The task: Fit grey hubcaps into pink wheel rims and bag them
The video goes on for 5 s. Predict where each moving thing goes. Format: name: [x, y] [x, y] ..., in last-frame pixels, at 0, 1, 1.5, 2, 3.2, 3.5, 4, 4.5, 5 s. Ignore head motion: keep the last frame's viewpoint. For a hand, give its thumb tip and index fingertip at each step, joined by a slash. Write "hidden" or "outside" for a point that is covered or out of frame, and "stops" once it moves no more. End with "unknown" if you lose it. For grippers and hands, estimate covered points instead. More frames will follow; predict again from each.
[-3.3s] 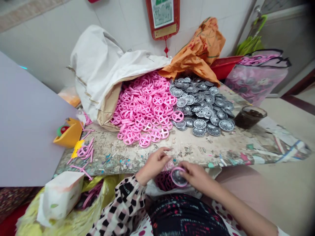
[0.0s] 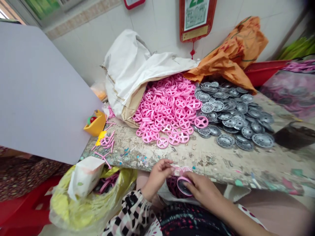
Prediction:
pink wheel rim: [162, 143] [165, 152] [172, 155] [172, 161] hidden hidden hidden hidden hidden
grey hubcap: [204, 132] [201, 130] [173, 155] [171, 161] hidden hidden hidden hidden hidden
pink wheel rim: [174, 138] [174, 138] [174, 138] [174, 138] [174, 138] [174, 138] [175, 142] [174, 148] [172, 151]
grey hubcap: hidden hidden [207, 134] [207, 134] [207, 134] [207, 134] [207, 134] [200, 144] [200, 149]
left hand: [176, 168]/[173, 163] [163, 151]/[161, 155] [166, 155]/[166, 154] [168, 159]/[165, 158] [170, 154]/[170, 153] [177, 145]/[172, 134] [180, 146]/[172, 139] [177, 148]/[173, 144] [167, 149]/[168, 150]
right hand: [186, 180]/[182, 179] [202, 135]/[202, 132] [176, 152]/[174, 147] [171, 158]/[166, 157] [192, 188]/[183, 182] [189, 189]/[181, 180] [202, 150]/[198, 145] [199, 148]/[197, 143] [195, 145]/[198, 145]

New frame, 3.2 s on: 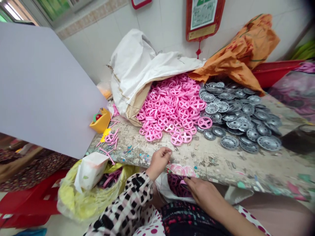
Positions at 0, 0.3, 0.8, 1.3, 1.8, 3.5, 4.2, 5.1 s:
pink wheel rim: [177, 139] [177, 139] [178, 141] [176, 146] [173, 150] hidden hidden hidden
grey hubcap: [209, 134] [209, 134] [209, 134] [202, 145] [202, 149] hidden hidden hidden
pink wheel rim: [187, 137] [187, 137] [187, 137] [187, 137] [187, 137] [187, 137] [177, 144] [175, 145]
left hand: [171, 153]/[172, 152] [179, 144]/[175, 133] [182, 146]/[174, 138] [179, 147]/[175, 144] [169, 148]/[170, 149] [173, 152]/[175, 148] [172, 155]/[173, 148] [172, 154]/[171, 146]
right hand: [193, 188]/[183, 181] [190, 188]/[182, 179] [204, 150]/[200, 146] [201, 148]/[199, 143] [197, 145]/[200, 145] [187, 178]/[181, 175] [178, 146]/[178, 139] [186, 133]/[187, 128]

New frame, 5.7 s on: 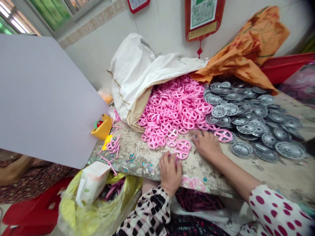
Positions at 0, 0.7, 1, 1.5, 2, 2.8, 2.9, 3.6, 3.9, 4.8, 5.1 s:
pink wheel rim: [181, 154] [181, 154] [181, 154] [181, 154] [181, 154] [181, 154] [181, 154] [171, 161] stops
pink wheel rim: hidden hidden hidden hidden hidden [209, 140] [212, 142] [216, 147] [216, 147] [212, 136] [200, 153]
grey hubcap: hidden hidden hidden hidden hidden hidden [212, 152] [220, 160] [231, 161] [238, 160] [236, 157]
grey hubcap: hidden [197, 145] [199, 145] [199, 145] [199, 145] [199, 145] [195, 157] [191, 168] [205, 169] [218, 168] [218, 168]
grey hubcap: hidden hidden hidden hidden hidden hidden [203, 146] [209, 155] stops
left hand: [178, 163]/[176, 154] [178, 163]/[177, 154] [178, 163]/[177, 154] [179, 163]/[177, 154] [179, 164]/[177, 155] [178, 163]/[177, 154] [178, 163]/[177, 154] [193, 176]/[192, 168] [205, 170]/[204, 163] [218, 135]/[213, 130] [195, 149]/[203, 152]
right hand: [193, 139]/[196, 134] [199, 138]/[200, 137] [204, 135]/[203, 133] [203, 130]/[203, 130] [204, 128]/[204, 130] [210, 147]/[211, 147] [210, 147]/[211, 149] [221, 156]/[223, 145] [234, 160]/[233, 152] [243, 159]/[242, 156] [238, 156]/[238, 149]

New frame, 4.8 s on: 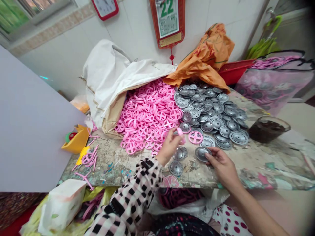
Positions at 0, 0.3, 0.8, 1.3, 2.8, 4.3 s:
pink wheel rim: [147, 166] [147, 166] [147, 166] [147, 166] [149, 165] [159, 165]
pink wheel rim: [180, 136] [171, 153] [169, 165] [171, 177] hidden hidden
grey hubcap: [203, 154] [199, 152] [169, 166] [170, 178] hidden hidden
grey hubcap: [180, 153] [180, 153] [180, 153] [180, 153] [181, 146] [183, 147]
left hand: [183, 135]/[181, 130] [166, 150]/[174, 152] [165, 161]/[168, 160] [168, 173]/[172, 171] [152, 170]/[147, 160] [154, 164]/[158, 162]
right hand: [205, 153]/[207, 150] [200, 151]/[202, 145] [173, 169]/[171, 152] [170, 176]/[168, 175] [179, 148]/[181, 138] [181, 152]/[180, 139]

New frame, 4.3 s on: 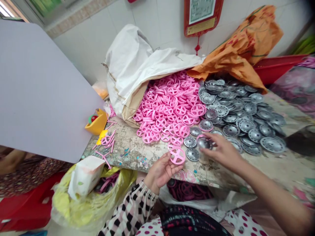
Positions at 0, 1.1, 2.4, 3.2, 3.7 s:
pink wheel rim: [178, 156] [185, 167] hidden hidden hidden
pink wheel rim: [174, 147] [174, 147] [175, 148] [172, 156] [175, 161]
grey hubcap: [192, 155] [192, 155] [192, 155] [178, 155] [173, 162]
grey hubcap: [204, 143] [186, 168] hidden hidden hidden
left hand: [171, 154]/[175, 153] [186, 167]/[184, 161] [173, 154]/[175, 155] [168, 156]/[167, 155] [172, 159]/[170, 156]
right hand: [201, 147]/[201, 134] [186, 161]/[182, 168] [198, 180]/[192, 176] [180, 152]/[181, 148] [173, 161]/[175, 146]

